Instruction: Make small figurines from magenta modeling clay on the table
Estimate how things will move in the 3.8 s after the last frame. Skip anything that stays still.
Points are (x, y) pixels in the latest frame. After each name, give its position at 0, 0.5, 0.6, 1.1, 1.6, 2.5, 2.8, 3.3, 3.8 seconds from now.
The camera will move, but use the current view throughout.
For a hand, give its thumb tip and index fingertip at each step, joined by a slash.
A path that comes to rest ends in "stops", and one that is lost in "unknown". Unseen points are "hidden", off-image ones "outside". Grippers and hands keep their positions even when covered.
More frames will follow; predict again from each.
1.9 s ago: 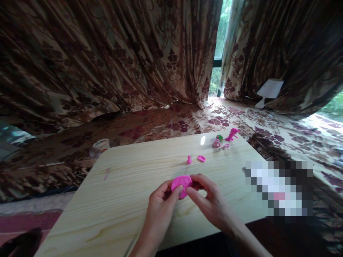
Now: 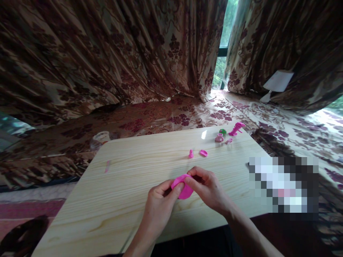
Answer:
right hand: (187, 178)/(187, 183) (189, 176)/(187, 182) (188, 179)/(187, 184) (191, 174)/(189, 184) (189, 178)/(187, 184) (193, 175)/(191, 183) (192, 175)/(190, 183) (191, 179)/(191, 189) (190, 181)/(189, 188)

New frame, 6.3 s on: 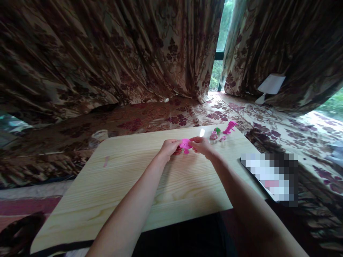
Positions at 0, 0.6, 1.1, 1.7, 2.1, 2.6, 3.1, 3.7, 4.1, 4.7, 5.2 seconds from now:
flat magenta clay disc: (185, 143) (185, 145) (185, 144) (188, 136) (185, 139) (184, 142) (184, 143) (183, 143) (184, 143) (180, 144) (181, 146)
left hand: (183, 141)/(183, 142) (183, 150)/(184, 149) (188, 152)/(186, 151) (187, 150)/(188, 148) (186, 146)/(188, 148) (185, 146)/(187, 152) (185, 147)/(186, 150) (184, 148)/(184, 150) (183, 148)/(183, 150) (182, 148)/(181, 152) (181, 150)/(183, 149)
right hand: (188, 143)/(189, 143) (189, 143)/(188, 143) (187, 144)/(186, 144) (192, 136)/(190, 136) (189, 140)/(187, 138) (188, 143)/(185, 141) (187, 145)/(184, 141) (187, 145)/(182, 143) (187, 146)/(182, 143) (187, 149)/(179, 144) (189, 144)/(183, 142)

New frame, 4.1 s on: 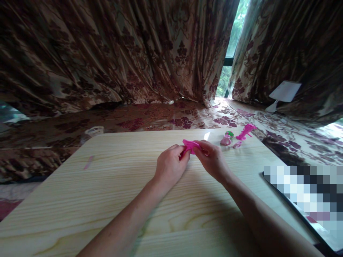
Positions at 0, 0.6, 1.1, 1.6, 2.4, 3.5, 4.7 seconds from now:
flat magenta clay disc: (191, 144) (186, 146) (186, 149) (188, 153) (175, 141) (190, 140) (189, 152)
small magenta clay cone stem: (188, 151) hidden hidden hidden (177, 148) (188, 147) (191, 159)
left hand: (189, 152)/(189, 154) (188, 151)/(187, 157) (186, 155)/(189, 153) (186, 158)/(186, 161) (182, 150)/(182, 144) (187, 151)/(190, 146) (181, 155)/(190, 150)
right hand: (195, 148)/(189, 144) (195, 153)/(185, 145) (198, 146)/(191, 143) (195, 159)/(183, 148) (196, 151)/(191, 146) (189, 151)/(186, 148) (201, 145)/(197, 152)

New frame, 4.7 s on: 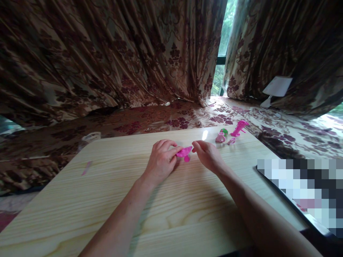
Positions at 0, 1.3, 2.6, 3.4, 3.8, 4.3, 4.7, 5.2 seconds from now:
flat magenta clay disc: (184, 151) (186, 152) (178, 134) (180, 137) (183, 148) stops
small magenta clay cone stem: (186, 158) hidden (180, 142) (180, 143) (180, 148) (180, 154) hidden hidden
left hand: (176, 154)/(184, 149) (187, 146)/(185, 153) (183, 144)/(185, 146) (183, 145)/(184, 143) (180, 154)/(180, 153) (171, 150)/(176, 148) (178, 146)/(178, 150) (177, 143)/(177, 151)
right hand: (195, 144)/(192, 150) (188, 146)/(186, 147) (191, 139)/(187, 138) (184, 140)/(179, 141) (190, 142)/(185, 140) (182, 144)/(180, 141) (181, 144)/(180, 141) (183, 140)/(184, 146)

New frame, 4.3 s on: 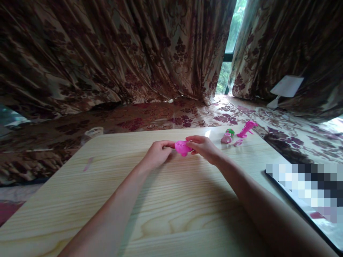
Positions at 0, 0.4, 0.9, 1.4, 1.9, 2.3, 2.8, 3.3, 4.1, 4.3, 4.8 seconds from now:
flat magenta clay disc: (183, 147) (184, 148) (185, 148) (186, 147) (188, 148) (187, 147) (186, 142) (183, 137) (187, 138) (186, 138) (183, 139)
small magenta clay cone stem: (184, 154) hidden hidden hidden hidden hidden hidden (185, 146) (186, 144) (187, 144) (182, 145)
left hand: (175, 150)/(180, 148) (183, 145)/(182, 150) (182, 142)/(181, 150) (181, 140)/(182, 150) (185, 142)/(184, 150) (181, 141)/(183, 150) (183, 149)/(185, 138) (186, 146)/(184, 138) (189, 146)/(189, 144) (190, 146)/(190, 144) (188, 144)/(188, 142)
right hand: (187, 144)/(184, 140) (186, 144)/(185, 141) (188, 140)/(189, 146) (186, 139)/(188, 145) (189, 143)/(188, 144) (192, 143)/(190, 144) (193, 141)/(190, 142) (193, 136)/(190, 137) (190, 140)/(186, 137) (189, 140)/(185, 137) (192, 143)/(183, 137)

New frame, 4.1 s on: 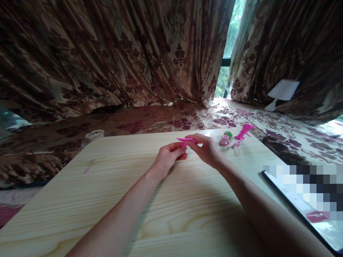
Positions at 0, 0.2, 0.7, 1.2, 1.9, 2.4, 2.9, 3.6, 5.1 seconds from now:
flat magenta clay disc: (185, 140) (185, 140) (182, 142) (180, 140) (182, 139) (181, 137) (183, 138) (182, 140) (181, 134)
small magenta clay cone stem: (184, 146) (186, 146) (181, 147) (177, 148) (183, 146) (182, 144) (183, 145) (185, 147) (179, 142)
left hand: (188, 148)/(187, 146) (188, 148)/(188, 146) (187, 146)/(186, 144) (185, 146)/(186, 146) (187, 148)/(186, 146) (187, 147)/(185, 144) (187, 146)/(186, 145) (186, 145)/(188, 145) (183, 144)/(182, 140)
right hand: (189, 143)/(184, 139) (188, 142)/(183, 140) (190, 145)/(182, 139) (190, 146)/(180, 139) (188, 144)/(183, 139) (191, 142)/(184, 137) (190, 142)/(183, 138) (192, 143)/(182, 139) (195, 138)/(192, 133)

